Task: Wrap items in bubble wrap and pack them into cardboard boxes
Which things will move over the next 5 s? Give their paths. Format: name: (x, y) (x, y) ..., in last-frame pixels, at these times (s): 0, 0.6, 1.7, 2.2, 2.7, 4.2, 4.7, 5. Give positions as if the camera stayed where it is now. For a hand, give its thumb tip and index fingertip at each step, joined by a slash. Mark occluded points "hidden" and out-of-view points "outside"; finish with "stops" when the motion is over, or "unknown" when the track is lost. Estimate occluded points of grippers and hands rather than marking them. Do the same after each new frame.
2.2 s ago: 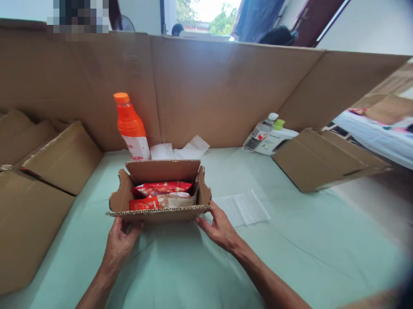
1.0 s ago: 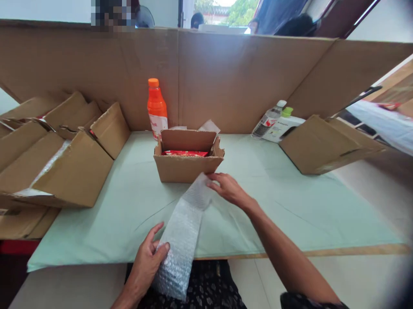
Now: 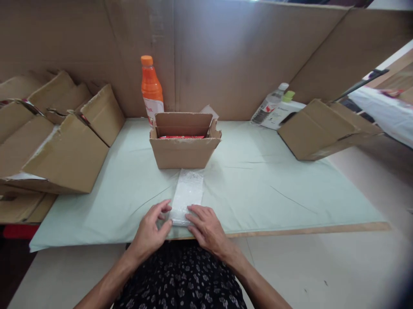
cardboard box with red snack packets: (185, 142) (185, 142) (185, 142) (187, 144) (184, 133) (122, 117) (118, 118) (118, 118)
bubble wrap strip: (187, 199) (180, 196) (179, 199) (187, 129) (184, 135) (132, 115) hidden hidden
left hand: (171, 213)/(171, 198) (170, 211)/(174, 201) (170, 203)/(170, 188) (163, 159)/(172, 156) (156, 158)/(152, 140) (138, 147)/(125, 139) (155, 166)/(151, 158) unknown
right hand: (192, 227)/(186, 215) (190, 216)/(183, 210) (195, 203)/(191, 198) (198, 132)/(195, 135) (200, 129)/(196, 130) (136, 127)/(140, 124) (147, 152)/(144, 153) (286, 108)/(283, 114)

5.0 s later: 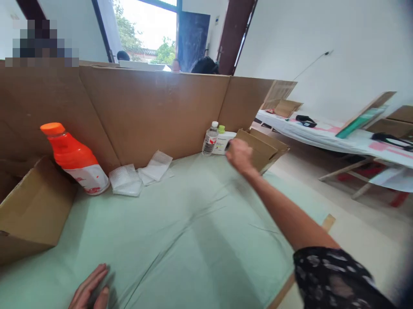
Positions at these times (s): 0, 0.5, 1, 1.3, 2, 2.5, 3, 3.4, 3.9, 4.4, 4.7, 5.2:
cardboard box with white carton: (259, 151) (240, 165) (157, 244) (150, 231) (112, 221) (113, 216) (117, 208) (130, 197) stops
bubble wrap strip: (157, 166) (157, 166) (157, 166) (157, 166) (158, 157) (202, 205) (200, 218) (202, 219) outside outside outside outside
right hand: (224, 149)/(224, 153) (247, 164)/(244, 167) (210, 232)/(200, 217) (175, 224)/(165, 222) (164, 165)/(161, 165) (208, 187)/(205, 190) (165, 216)/(158, 200) (202, 213)/(195, 206) (178, 271)/(170, 272) (164, 292)/(159, 271) (181, 237)/(176, 234) (154, 272)/(146, 259)

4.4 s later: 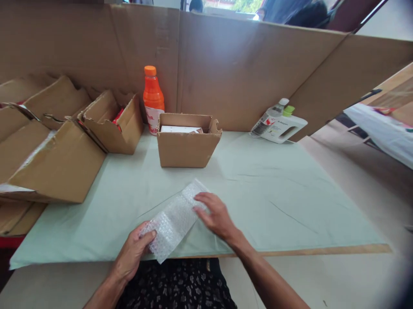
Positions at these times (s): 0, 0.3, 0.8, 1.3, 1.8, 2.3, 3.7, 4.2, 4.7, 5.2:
bubble wrap strip: (176, 221) (179, 231) (177, 235) (176, 236) (184, 204) (187, 203) (187, 205) (186, 206) (181, 216) (214, 116)
left hand: (159, 229)/(162, 223) (152, 244)/(157, 237) (169, 275)/(177, 259) (165, 269)/(172, 265) (165, 238)/(176, 227) (171, 225)/(182, 222) (175, 223)/(184, 220) (176, 210)/(177, 201) (177, 215)/(176, 207) (169, 140)/(173, 128)
right hand: (198, 203)/(196, 194) (214, 184)/(209, 182) (192, 193)/(187, 185) (198, 233)/(182, 218) (189, 212)/(191, 205) (194, 222)/(200, 202) (192, 228)/(189, 218) (193, 220)/(188, 212) (189, 224)/(189, 209) (224, 120)/(224, 118)

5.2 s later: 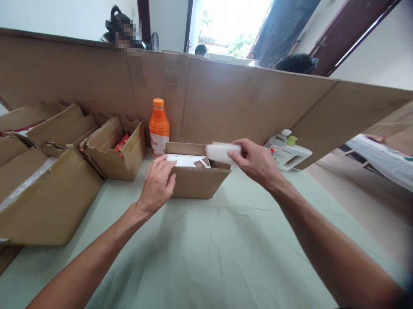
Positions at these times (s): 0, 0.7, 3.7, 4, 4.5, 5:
cardboard box with white carton: (194, 172) (78, 196) stops
left hand: (172, 174)/(177, 162) (170, 187)/(158, 166) (166, 248)/(171, 239) (167, 216)/(171, 209) (157, 212)/(164, 204) (159, 214)/(164, 208)
right hand: (231, 155)/(231, 152) (236, 168)/(235, 166) unknown

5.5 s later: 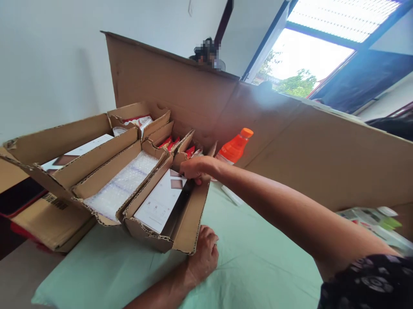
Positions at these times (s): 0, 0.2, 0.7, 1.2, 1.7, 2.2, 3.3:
bubble wrap strip: hidden hidden (266, 184) (290, 201) hidden hidden hidden
wide bubble wrap sheet: (123, 184) (123, 184) (123, 184) (123, 184) (127, 180) (122, 184) (154, 151)
left hand: (212, 249)/(220, 245) (212, 249)/(220, 247) (218, 249)/(226, 242) (258, 199)/(244, 186) (141, 165)/(144, 163) (140, 166)/(139, 170) (170, 136)/(168, 124)
right hand: (192, 178)/(189, 184) (191, 177)/(189, 182) (285, 180)/(269, 176) (251, 207)/(242, 186) (198, 158)/(192, 158) unknown

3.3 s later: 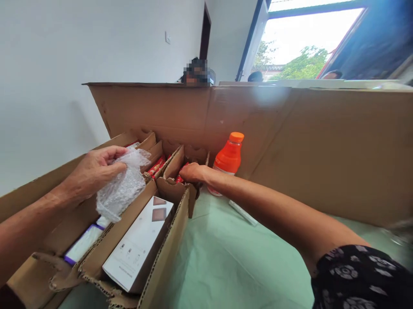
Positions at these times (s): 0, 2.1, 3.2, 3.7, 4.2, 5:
bubble wrap strip: (191, 175) (191, 175) (233, 187) (216, 206) stops
wide bubble wrap sheet: (123, 183) (222, 237) stops
small folded bubble wrap: (123, 151) (123, 151) hidden hidden (197, 151) (266, 205)
left hand: (129, 166)/(132, 152) (103, 174)/(107, 168) (139, 155)/(129, 160) (139, 143)/(130, 149) (212, 161)/(200, 153) (246, 213)/(249, 200)
right hand: (191, 181)/(187, 179) (248, 188)/(245, 186) (234, 199)/(235, 184) (239, 201)/(239, 185) (275, 222)/(276, 208) (275, 240)/(271, 225)

